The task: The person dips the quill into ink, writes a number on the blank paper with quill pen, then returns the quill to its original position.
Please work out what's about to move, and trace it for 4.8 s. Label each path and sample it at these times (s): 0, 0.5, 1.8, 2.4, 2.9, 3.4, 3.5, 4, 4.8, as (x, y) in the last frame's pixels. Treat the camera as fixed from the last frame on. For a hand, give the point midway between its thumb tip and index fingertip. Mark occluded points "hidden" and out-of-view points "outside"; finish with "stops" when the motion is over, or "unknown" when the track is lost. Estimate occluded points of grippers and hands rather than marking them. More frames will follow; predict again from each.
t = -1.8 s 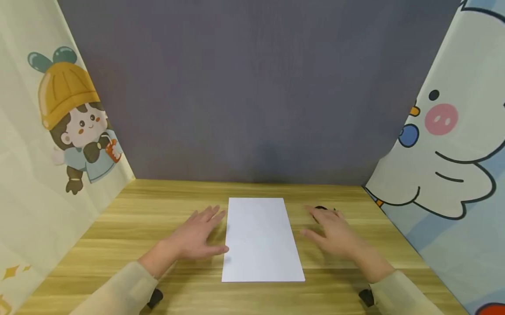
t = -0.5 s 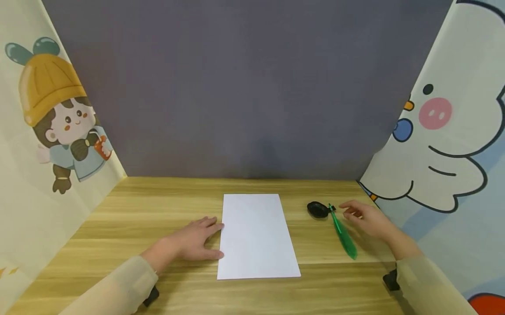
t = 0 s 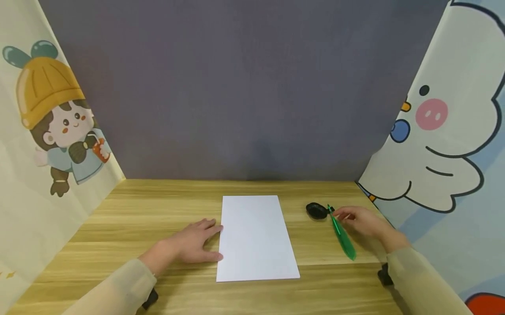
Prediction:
green feather quill pen: (341, 234) (341, 234) (342, 234) (348, 233) (354, 228) (350, 225) (347, 224) (338, 209) (356, 191)
right hand: (341, 221) (339, 223) (333, 224) (336, 220) (341, 216) (346, 212) (344, 213) (342, 209) (342, 201)

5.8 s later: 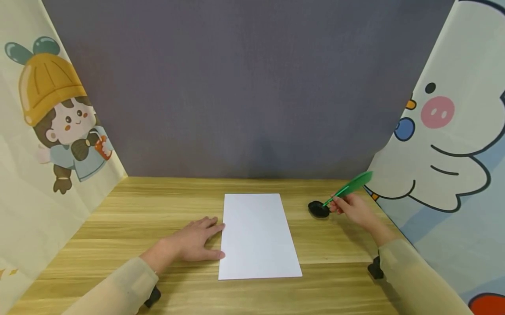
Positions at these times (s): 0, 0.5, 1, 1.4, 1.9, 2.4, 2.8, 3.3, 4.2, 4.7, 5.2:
green feather quill pen: (348, 188) (345, 191) (349, 189) (345, 182) (321, 179) (297, 180) (289, 180) (285, 180) (279, 178) stops
right hand: (336, 199) (334, 204) (336, 200) (333, 192) (311, 189) (287, 192) (280, 192) (276, 191) (271, 186) stops

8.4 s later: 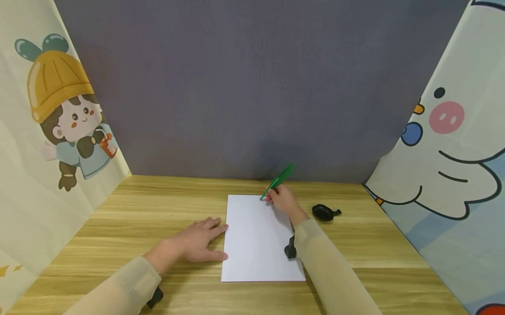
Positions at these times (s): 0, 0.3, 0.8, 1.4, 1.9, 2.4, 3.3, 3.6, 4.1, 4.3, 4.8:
green feather quill pen: (278, 181) (276, 181) (273, 182) (269, 183) (267, 184) (264, 187) (261, 189) (260, 190) (258, 192) stops
right hand: (270, 191) (268, 191) (266, 192) (261, 193) (259, 195) (257, 199) (253, 202) (252, 204) (249, 206) stops

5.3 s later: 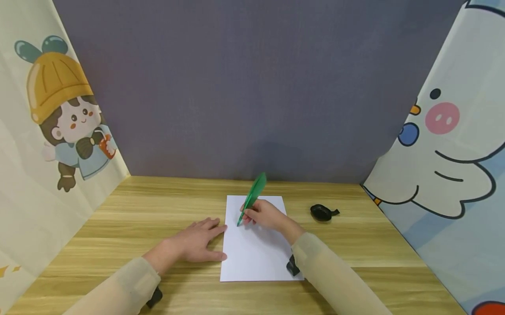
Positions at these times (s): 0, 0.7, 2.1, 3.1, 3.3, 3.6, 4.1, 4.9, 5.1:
green feather quill pen: (252, 198) (251, 202) (252, 213) (258, 222) (260, 224) (264, 227) (271, 229) (283, 229) (286, 228)
right hand: (245, 213) (243, 219) (245, 231) (252, 242) (254, 244) (258, 246) (266, 248) (279, 248) (281, 248)

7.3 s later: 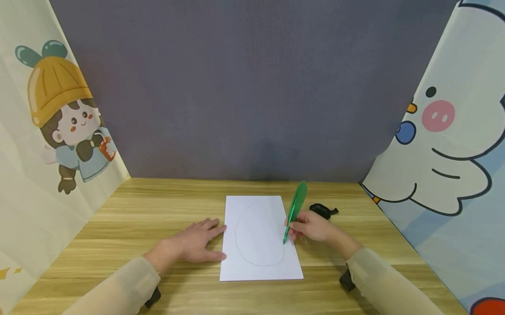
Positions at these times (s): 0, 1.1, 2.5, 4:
green feather quill pen: (294, 211) (294, 202) (285, 196) (273, 194)
right hand: (291, 228) (288, 216) (278, 209) (266, 208)

